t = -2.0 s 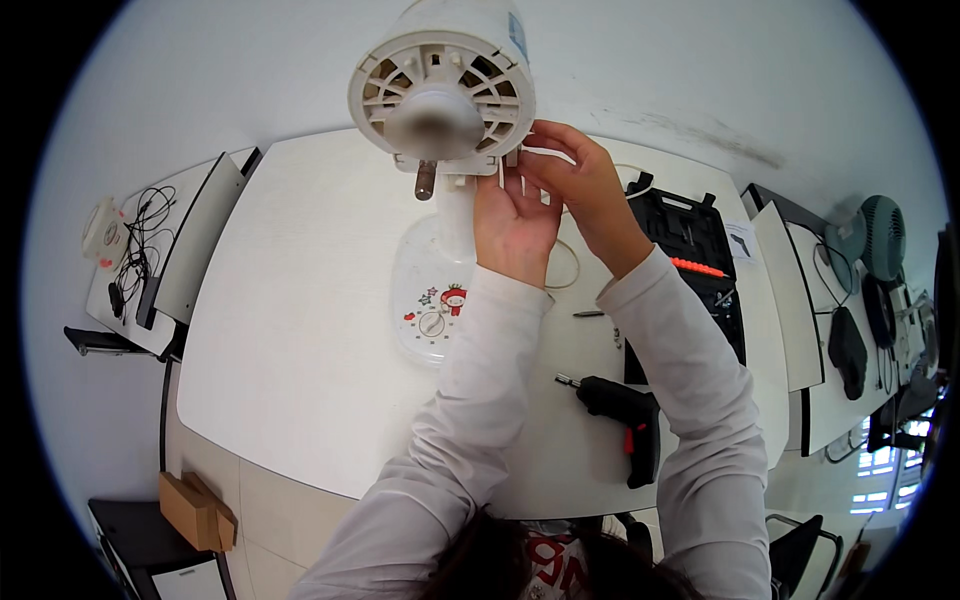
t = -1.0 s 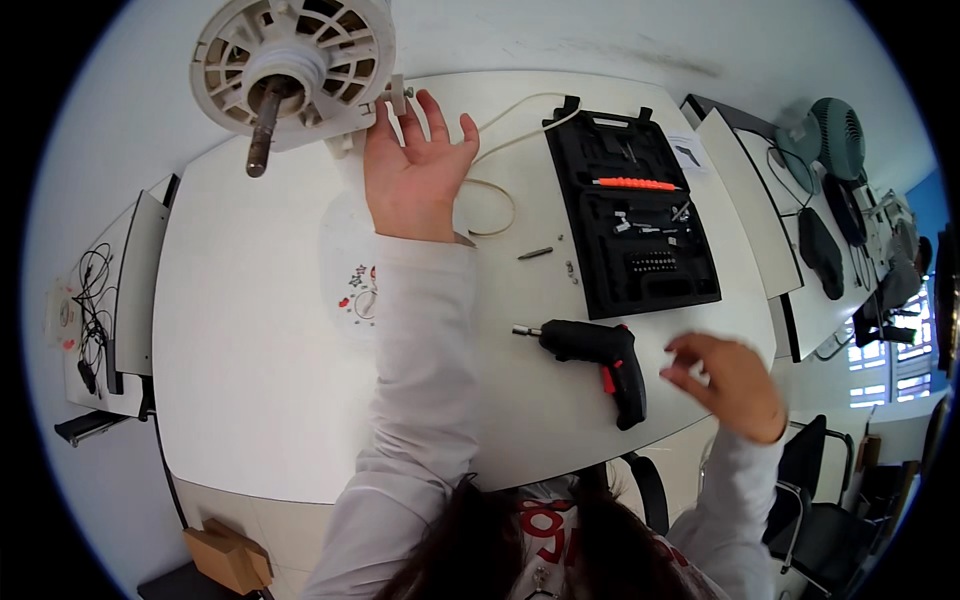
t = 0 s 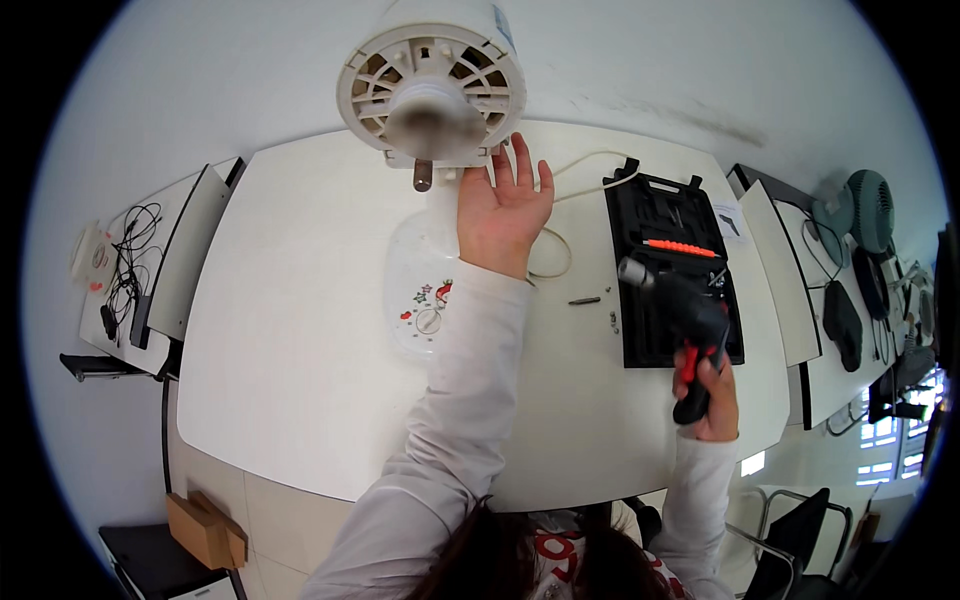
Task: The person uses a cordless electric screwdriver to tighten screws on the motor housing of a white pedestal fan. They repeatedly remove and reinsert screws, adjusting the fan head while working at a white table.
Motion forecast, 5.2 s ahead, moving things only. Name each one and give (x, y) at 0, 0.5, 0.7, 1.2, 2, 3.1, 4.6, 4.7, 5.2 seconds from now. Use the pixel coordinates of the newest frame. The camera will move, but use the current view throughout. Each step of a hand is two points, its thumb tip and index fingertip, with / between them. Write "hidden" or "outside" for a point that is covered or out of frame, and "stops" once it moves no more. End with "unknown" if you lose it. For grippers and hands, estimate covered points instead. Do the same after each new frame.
black and red cordless screwdriver: (690, 310) (627, 188) (617, 181) (615, 171) (612, 162) (614, 155) (614, 153) (612, 152) (605, 152)
left hand: (475, 149)/(484, 141) (475, 149)/(484, 140) (472, 146)/(485, 137) (469, 142)/(483, 140) (472, 141)/(488, 134) (499, 137)/(494, 130) (481, 213)/(486, 194) (480, 212)/(484, 195) (397, 211)/(387, 186)
right hand: (703, 361)/(692, 335) (652, 222)/(640, 206) (642, 215)/(629, 199) (640, 202)/(626, 189) (639, 191)/(622, 184) (643, 178)/(625, 170) (643, 179)/(627, 174) (643, 178)/(626, 173) (635, 177)/(621, 177)

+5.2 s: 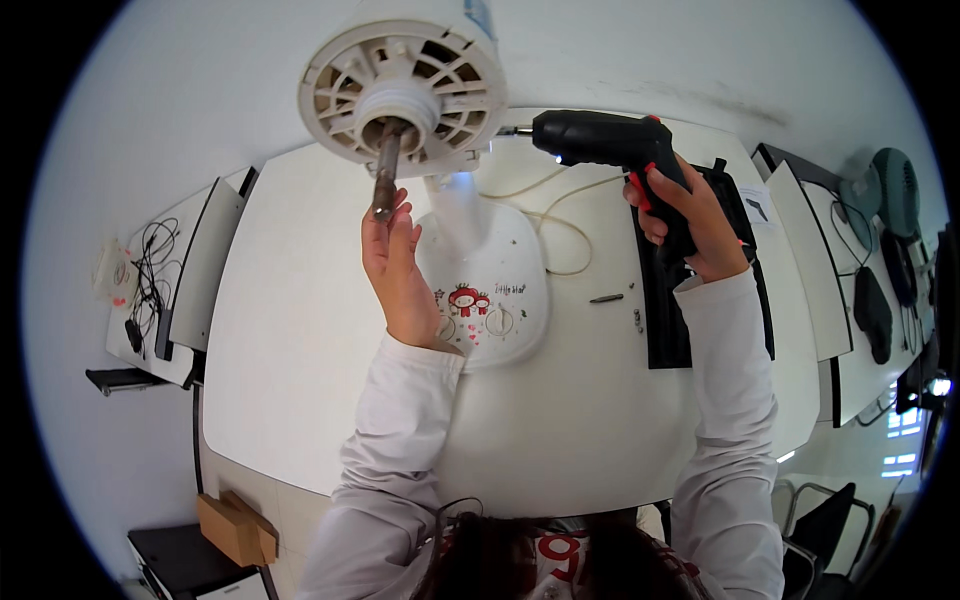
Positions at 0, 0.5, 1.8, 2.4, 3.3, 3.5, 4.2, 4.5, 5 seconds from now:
metal bolt with white wing knob: (497, 133) (476, 129) stops
left hand: (402, 217)/(393, 191) (409, 196)/(399, 163) (417, 191)/(397, 152) (414, 191)/(393, 151) unknown

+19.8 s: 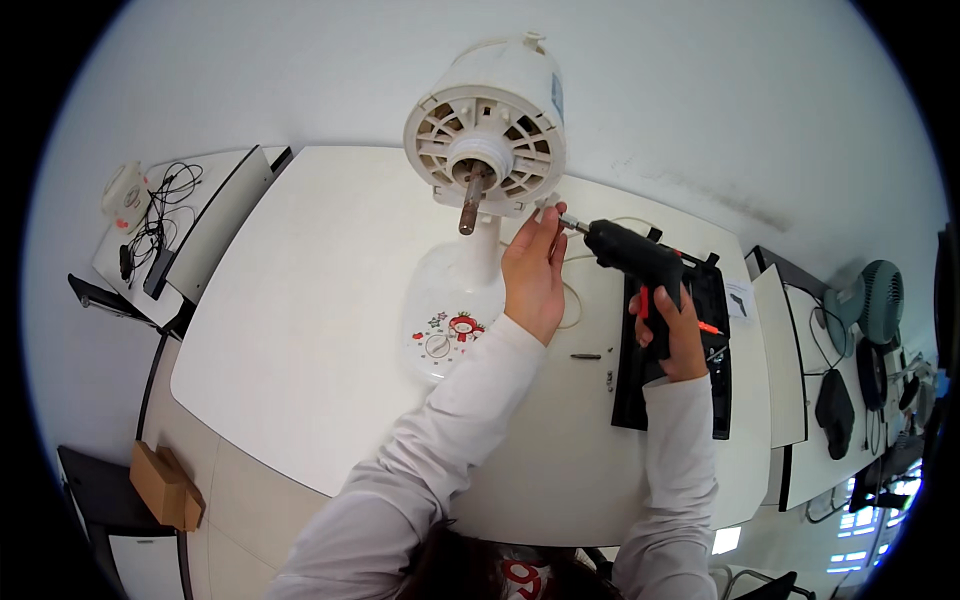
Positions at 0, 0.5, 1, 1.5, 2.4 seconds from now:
black and red cordless screwdriver: (645, 261) (648, 341) (639, 419) (600, 438) (606, 437)
metal bolt with white wing knob: (549, 210) (571, 269) (518, 345) (527, 367) (555, 427)
left hand: (545, 212)/(551, 206) (576, 283)/(579, 260) (503, 349)/(519, 338) (529, 375)/(532, 365) (554, 432)/(559, 417)
right hand: (661, 285)/(646, 279) (676, 392)/(643, 377) (658, 468)/(628, 441) (614, 473)/(619, 449) (614, 473)/(653, 447)

